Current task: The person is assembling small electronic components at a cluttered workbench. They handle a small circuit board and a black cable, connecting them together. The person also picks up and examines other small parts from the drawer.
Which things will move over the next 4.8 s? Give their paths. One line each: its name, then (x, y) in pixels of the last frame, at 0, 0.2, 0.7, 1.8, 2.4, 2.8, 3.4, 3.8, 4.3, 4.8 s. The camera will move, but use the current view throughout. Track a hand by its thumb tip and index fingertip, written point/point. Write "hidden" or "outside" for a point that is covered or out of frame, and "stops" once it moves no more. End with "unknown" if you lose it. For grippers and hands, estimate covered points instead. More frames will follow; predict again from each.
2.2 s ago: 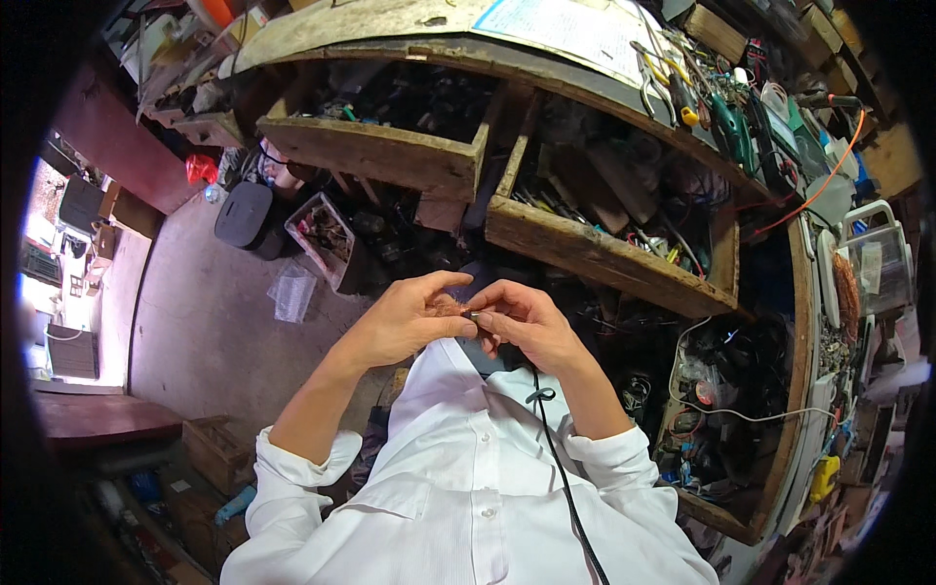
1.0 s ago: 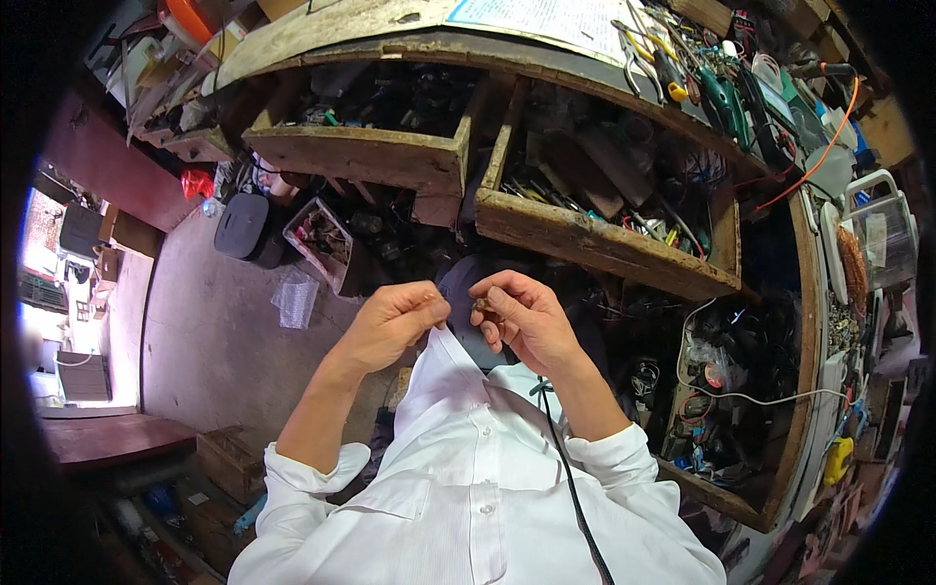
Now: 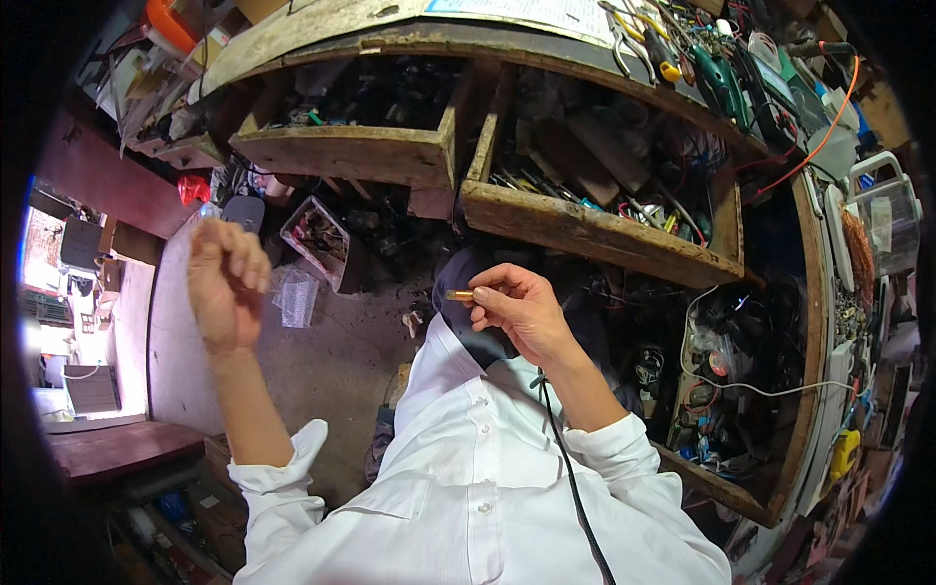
small copper wire coil: (461, 295) (466, 294) (451, 292) (476, 287) (462, 299) (456, 304) (452, 307) stops
left hand: (206, 230)/(222, 250) (155, 236)/(165, 251) (149, 274)/(161, 265) (273, 254)/(285, 274) (394, 295)/(403, 303) (435, 320)/(440, 308) (431, 320)/(430, 311) (429, 320)/(428, 314) (421, 318)/(418, 313) (417, 324)/(414, 316)
right hand: (479, 291)/(473, 285) (485, 289)/(481, 284) (471, 293)/(468, 283) (497, 289)/(495, 278) (483, 297)/(480, 290) (477, 309)/(477, 300) stops

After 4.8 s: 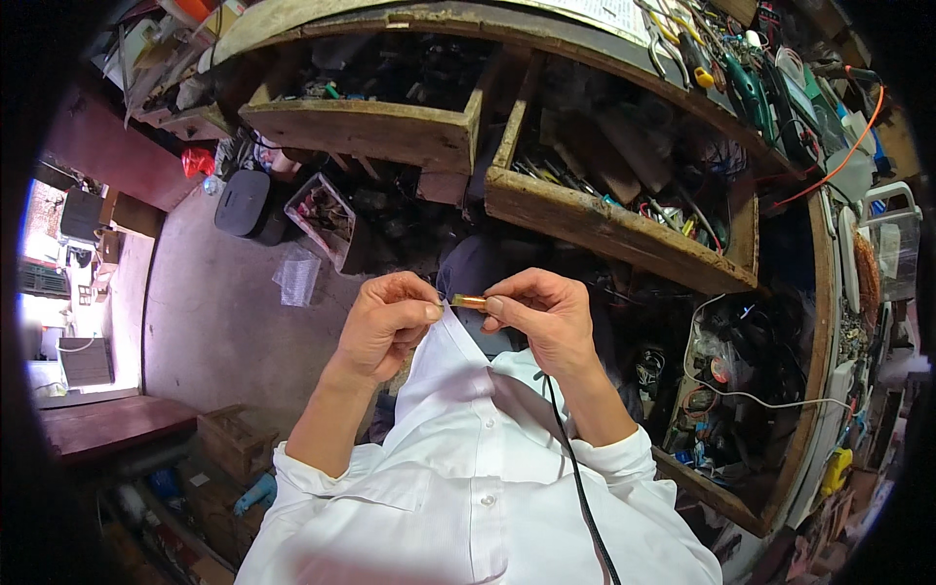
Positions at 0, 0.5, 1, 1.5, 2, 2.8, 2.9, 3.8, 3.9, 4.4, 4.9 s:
small copper wire coil: (469, 303) (473, 311) (482, 308) (474, 322) (479, 339) (478, 310) (478, 308) (502, 278) (504, 281) (492, 290) (479, 302)
small strip of translucent tape: hidden hidden hidden hidden hidden (463, 329) (464, 328) (412, 252) (420, 258) (426, 253) (429, 278)
left hand: (434, 311)/(431, 303) (436, 306)/(435, 298) (455, 304)/(462, 308) (453, 317)/(454, 317) (453, 323)/(451, 323) (444, 350)/(448, 342) (444, 355)/(448, 343) (406, 264)/(405, 257) (411, 262)/(410, 264) (415, 265)/(423, 252) (418, 269)/(420, 268)
right hand: (497, 303)/(493, 295) (499, 313)/(495, 303) (504, 308)/(497, 300) (487, 327)/(479, 320) (493, 341)/(486, 334) (492, 309)/(486, 306) (493, 306)/(485, 305) (518, 273)/(503, 274) (520, 277)/(506, 275) (508, 287)/(497, 284) (492, 298)/(483, 297)

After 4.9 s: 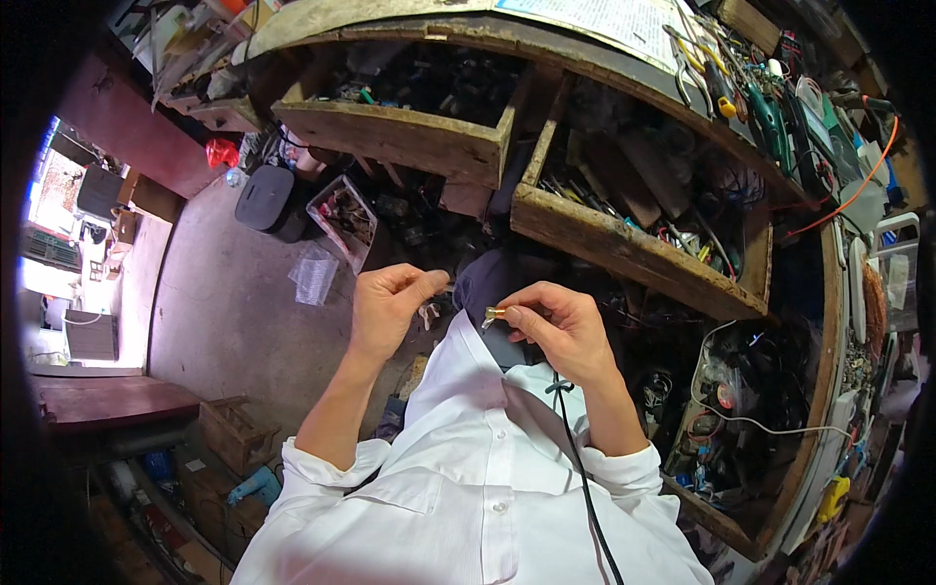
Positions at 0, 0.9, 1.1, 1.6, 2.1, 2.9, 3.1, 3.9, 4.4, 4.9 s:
small copper wire coil: (497, 313) hidden hidden hidden (504, 284) (485, 320) (480, 323) (486, 315) (493, 312) (494, 307)
small strip of translucent tape: (449, 287) (456, 292) (459, 293) (471, 292) (508, 236) (480, 258) (475, 262) (482, 259) (494, 259) (494, 259)
left hand: (439, 277)/(441, 276) (447, 287)/(450, 295) (447, 286)/(450, 293) (431, 272)/(435, 288) (289, 261)/(299, 282) (455, 317)/(457, 290) (461, 328)/(466, 325) (462, 306)/(472, 293) (463, 307)/(466, 311) (470, 308)/(473, 281)
right hand: (510, 310)/(501, 308) (484, 301)/(480, 304) (475, 299)/(473, 296) (486, 294)/(487, 298) (512, 268)/(511, 255) (491, 300)/(487, 270) (488, 306)/(485, 273) (493, 303)/(493, 274) (503, 297)/(502, 273) (503, 295)/(503, 271)

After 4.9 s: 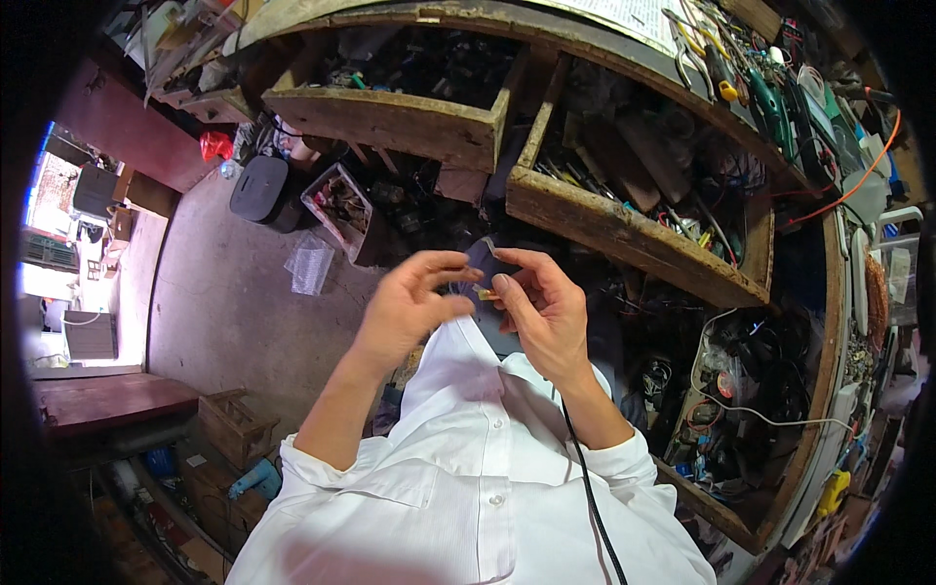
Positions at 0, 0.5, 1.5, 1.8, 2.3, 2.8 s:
small copper wire coil: (490, 294) (496, 288) (507, 282) (525, 272) (538, 267) (539, 268)
small strip of translucent tape: (490, 244) (499, 244) (514, 252) (532, 245) (543, 247) (546, 237)
left hand: (466, 295)/(468, 268) (418, 255)/(428, 280) (370, 236)/(382, 259) (297, 220)/(312, 235) (203, 231)/(216, 239) (174, 289)/(181, 293)
right hand: (500, 282)/(499, 257) (507, 284)/(510, 257) (522, 281)/(521, 261) (541, 273)/(540, 253) (554, 268)/(553, 254) (555, 267)/(556, 245)

